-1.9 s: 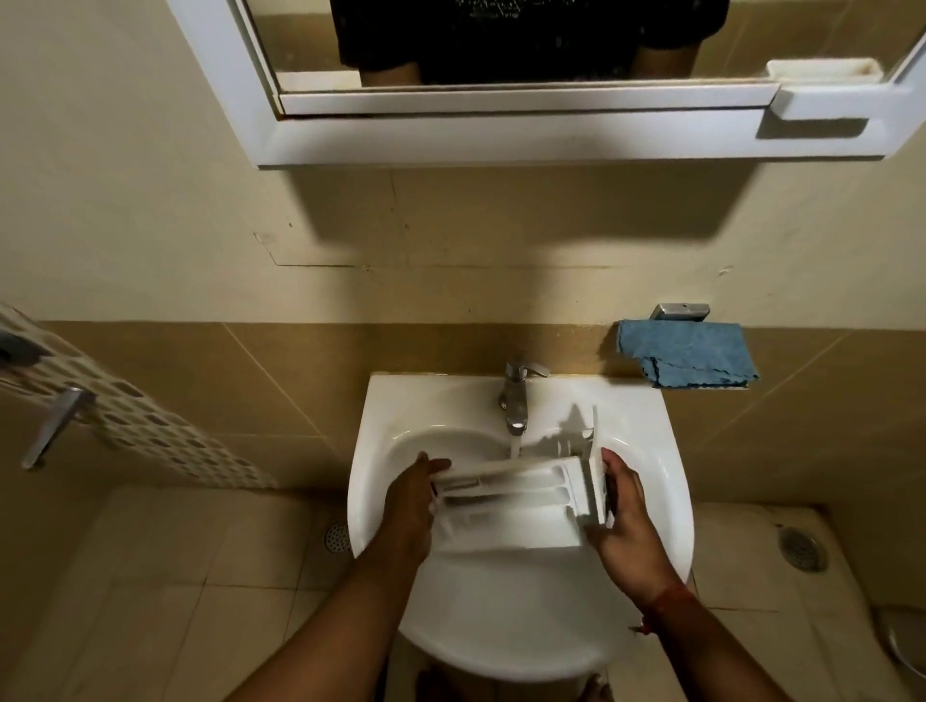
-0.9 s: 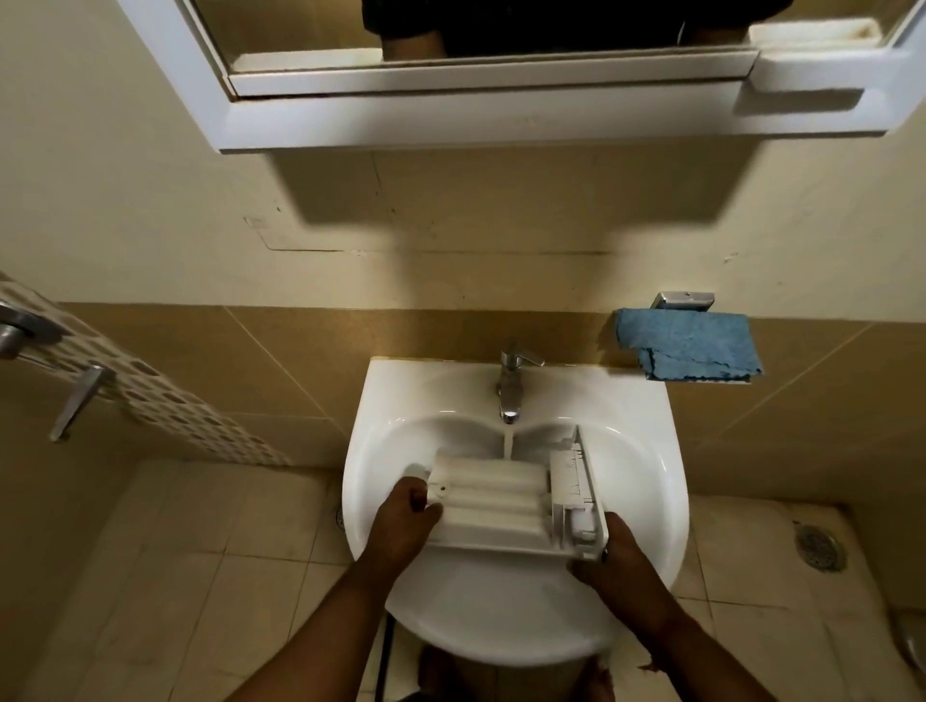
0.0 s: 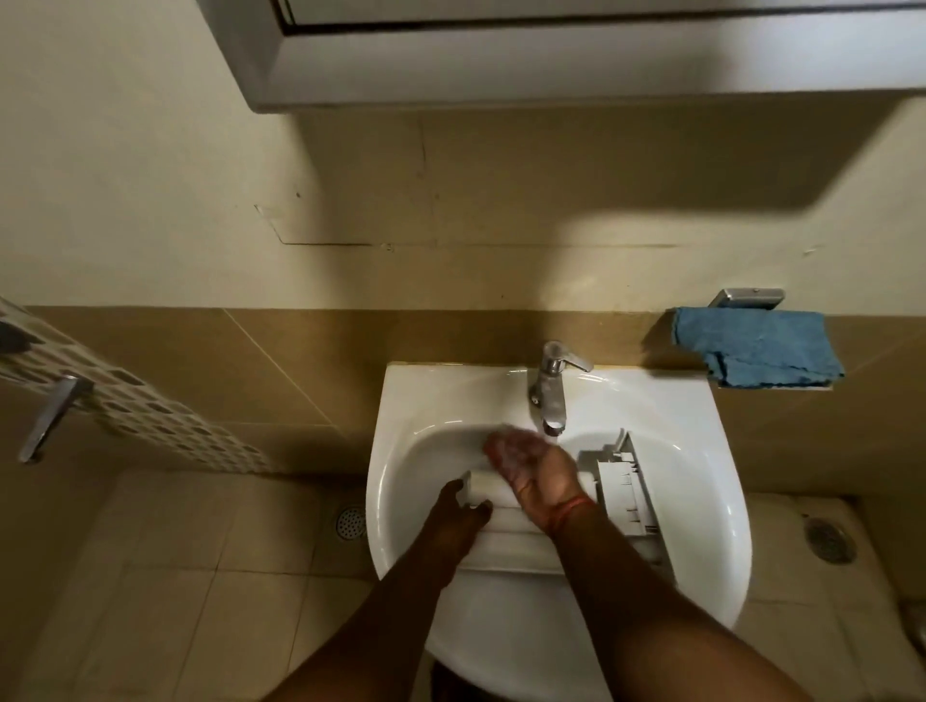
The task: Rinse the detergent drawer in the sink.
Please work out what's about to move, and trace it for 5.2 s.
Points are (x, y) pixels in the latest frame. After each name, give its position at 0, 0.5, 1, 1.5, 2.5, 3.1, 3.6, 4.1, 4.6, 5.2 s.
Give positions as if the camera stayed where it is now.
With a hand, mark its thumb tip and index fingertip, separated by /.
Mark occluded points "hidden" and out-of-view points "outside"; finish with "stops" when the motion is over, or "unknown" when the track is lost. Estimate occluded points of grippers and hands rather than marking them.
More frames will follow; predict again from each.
white detergent drawer: (557, 521) (568, 514) (553, 511) (548, 513) (550, 514) (575, 509) (561, 509) (560, 510) (527, 511) (475, 529)
left hand: (489, 500)/(465, 480) (490, 499)/(471, 470) (489, 494)/(465, 463) (489, 494)/(466, 459) (490, 494)/(464, 459) (492, 495)/(467, 460) (489, 497)/(469, 463) (489, 495)/(470, 463) (453, 493)/(430, 456) (450, 532)/(375, 509)
right hand: (522, 439)/(509, 440) (493, 503)/(503, 479) (540, 436)/(529, 419) (561, 499)/(546, 472) (545, 431)/(536, 418) (525, 503)/(512, 500) (548, 535)/(527, 503) (548, 544)/(541, 521) (614, 524)/(601, 515) (552, 483)/(535, 475)

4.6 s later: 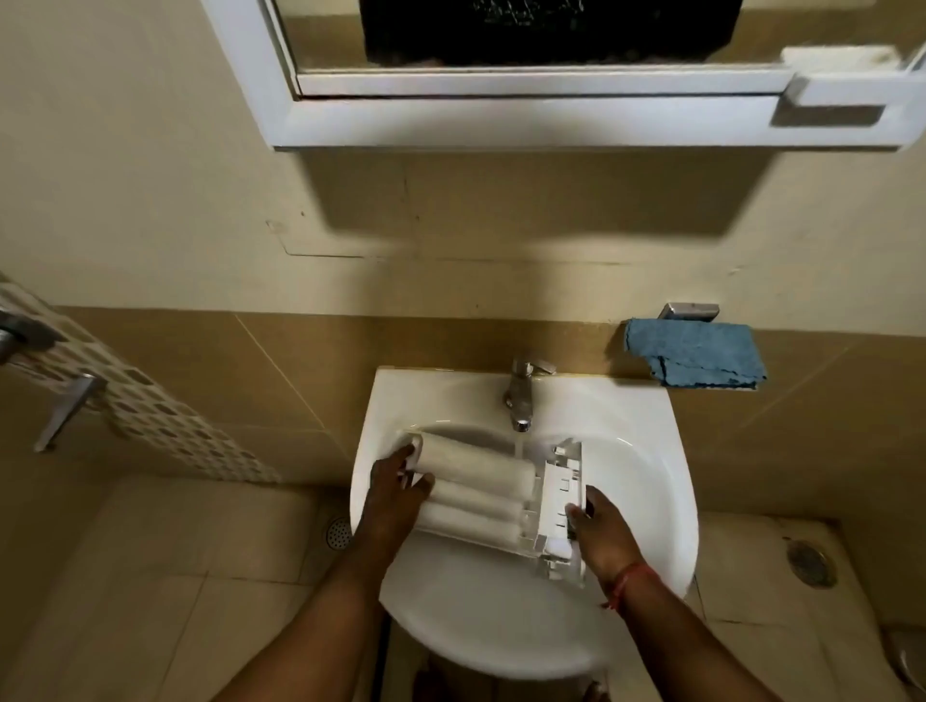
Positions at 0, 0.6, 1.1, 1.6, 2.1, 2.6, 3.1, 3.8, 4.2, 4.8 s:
white detergent drawer: (495, 498) (446, 510) (485, 523) (493, 513) (486, 531) (501, 545) (520, 526) (528, 519) (513, 522) (541, 515)
left hand: (429, 480)/(410, 448) (420, 505)/(356, 484) (457, 524)/(397, 546) (438, 536)/(431, 537) (426, 523)/(453, 551) (470, 548)/(485, 555) (525, 542)/(503, 548) (566, 556)/(560, 555) (450, 465)/(435, 464) (460, 449)/(465, 460)
right hand: (573, 511)/(561, 503) (519, 475)/(505, 469) (535, 593)/(489, 527) (534, 539)/(497, 492) (542, 535)/(503, 505) (560, 540)/(510, 502) (591, 483)/(578, 501) (594, 488)/(570, 476) (531, 433)/(526, 428) (495, 487)/(483, 464)

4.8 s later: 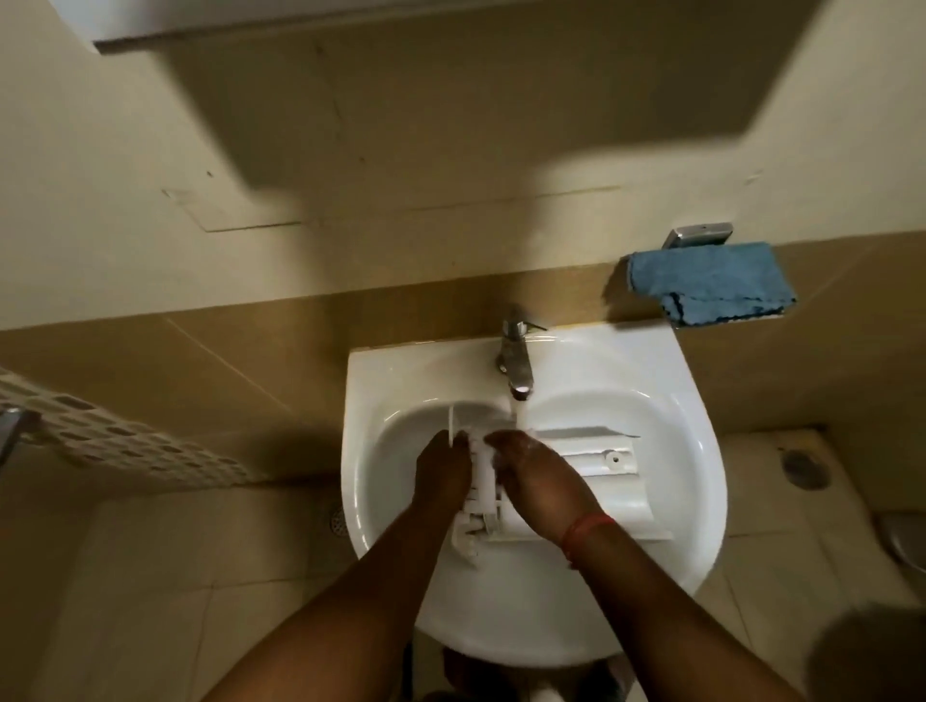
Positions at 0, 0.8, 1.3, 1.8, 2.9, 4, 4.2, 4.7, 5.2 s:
white detergent drawer: (557, 485) (529, 468) (525, 467) (513, 472) (529, 468) (553, 462) (533, 462) (570, 424) (609, 441)
left hand: (458, 428)/(464, 438) (438, 427)/(440, 428) (434, 431)/(439, 431) (442, 424)/(444, 428) (430, 454)/(433, 441) (585, 513)/(572, 439) (427, 451)/(391, 412) (465, 444)/(448, 389) (506, 457)/(496, 407)
right hand: (503, 464)/(486, 441) (488, 448)/(489, 432) (496, 455)/(491, 427) (521, 441)/(523, 424) (557, 355)/(549, 311) (605, 439)/(581, 420) (640, 447)/(613, 411) (694, 411)/(678, 359) (727, 413)/(699, 359)

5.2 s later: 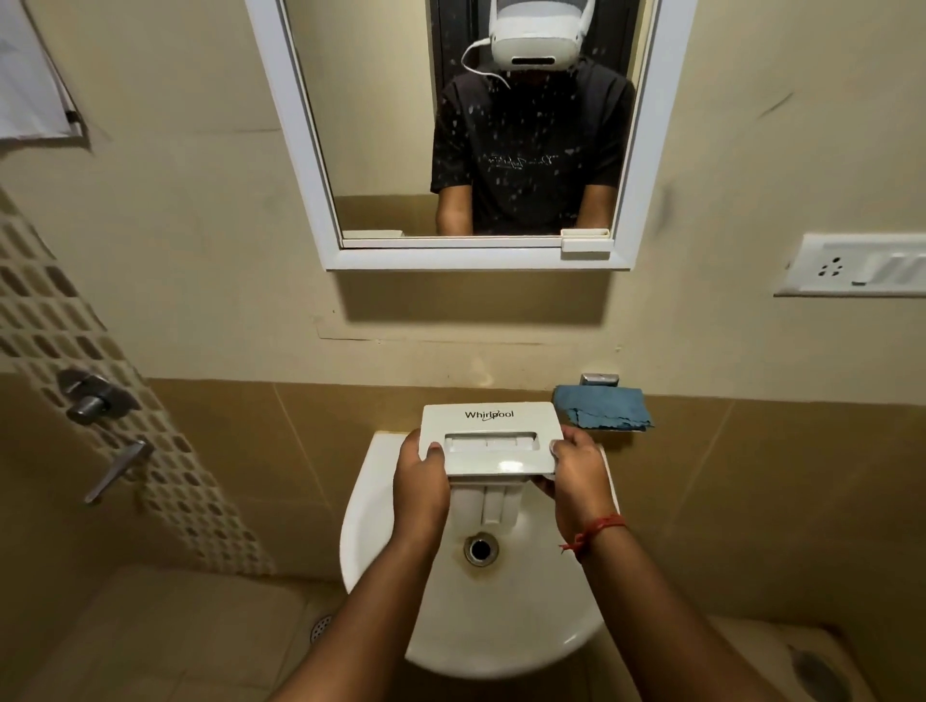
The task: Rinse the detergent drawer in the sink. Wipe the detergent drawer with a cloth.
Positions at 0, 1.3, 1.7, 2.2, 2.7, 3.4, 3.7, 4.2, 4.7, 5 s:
white detergent drawer: (492, 454) (482, 429) (464, 433) (449, 468) (468, 468) (317, 575) outside hidden hidden hidden
blue cloth: (603, 407) (603, 407) (603, 407) (603, 407) (576, 410) (436, 505) outside hidden hidden hidden
left hand: (434, 446)/(437, 427) (422, 419)/(423, 404) (405, 426)/(407, 410) (391, 454)/(392, 440) (411, 463)/(404, 453) (217, 623)/(213, 598) outside unknown
right hand: (555, 448)/(547, 422) (541, 425)/(534, 400) (512, 430)/(507, 403) (543, 433)/(558, 406) (614, 437)/(601, 420) (425, 495)/(415, 480) outside unknown

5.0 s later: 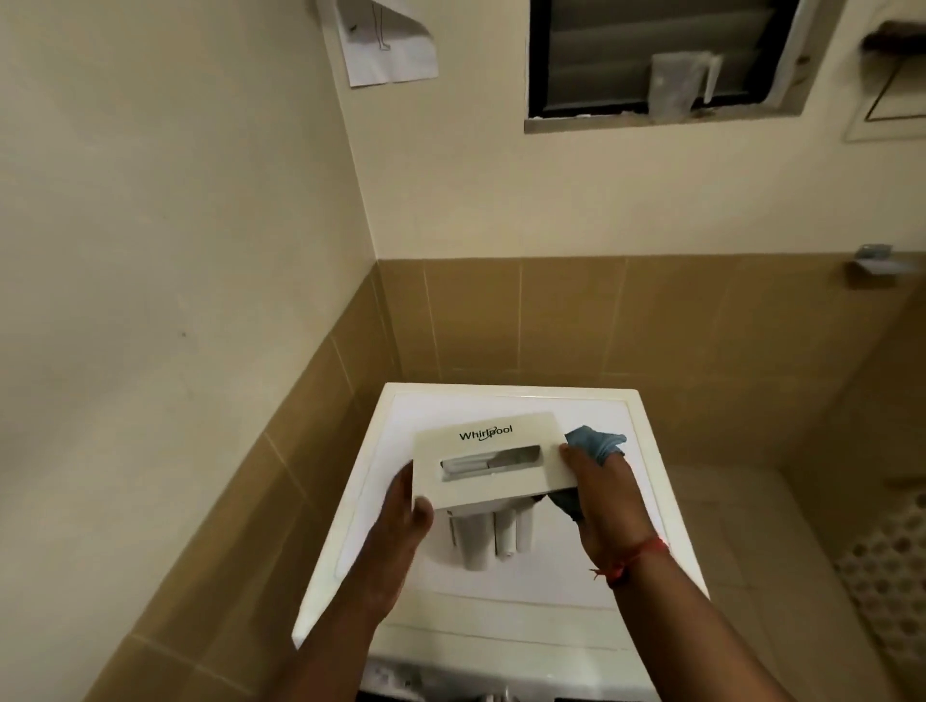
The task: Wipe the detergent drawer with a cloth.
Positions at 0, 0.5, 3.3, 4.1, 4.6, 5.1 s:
white detergent drawer: (491, 476) (487, 461) (488, 460) (497, 456) (484, 457) (479, 458)
blue cloth: (590, 457) (623, 417) (474, 445) (445, 417) (431, 415) (443, 403)
left hand: (448, 487)/(433, 456) (480, 494)/(470, 451) (483, 479)/(477, 452) (479, 484)/(471, 458) (482, 487)/(472, 452) (490, 487)/(478, 445)
right hand: (561, 452)/(565, 446) (627, 412)/(622, 419) (505, 492)/(472, 451) (440, 442)/(427, 418) (437, 431)/(428, 410) (462, 404)/(459, 405)

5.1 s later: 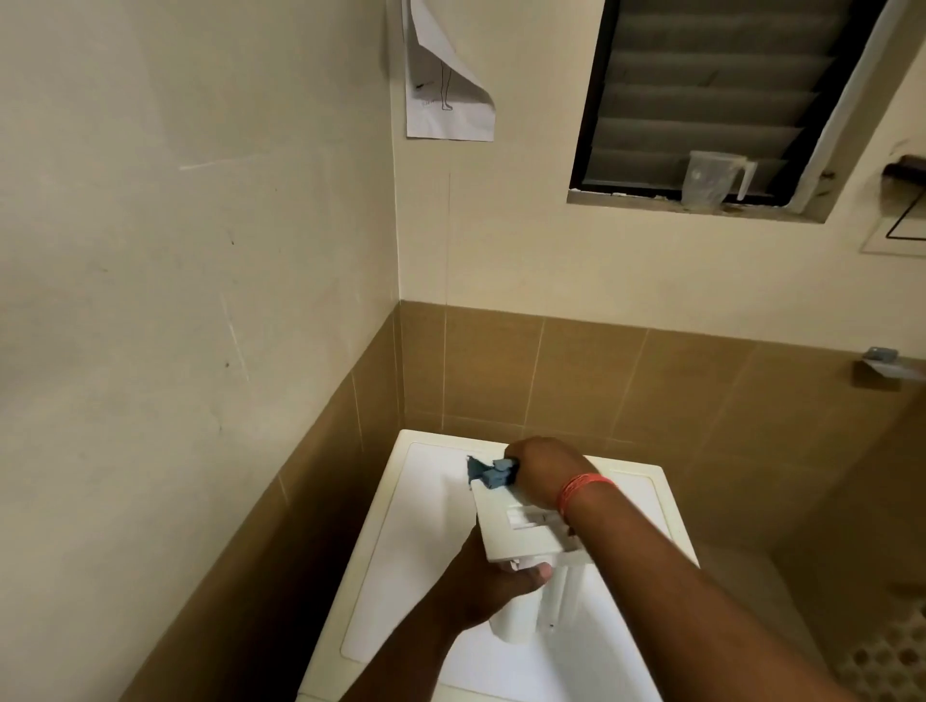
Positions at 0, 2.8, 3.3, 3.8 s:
white detergent drawer: (532, 538) (538, 518) stops
blue cloth: (496, 472) (533, 523) (476, 494) (473, 496)
right hand: (515, 475)/(510, 475) (553, 551)/(519, 528) (487, 509)/(465, 493) (498, 499)/(468, 491)

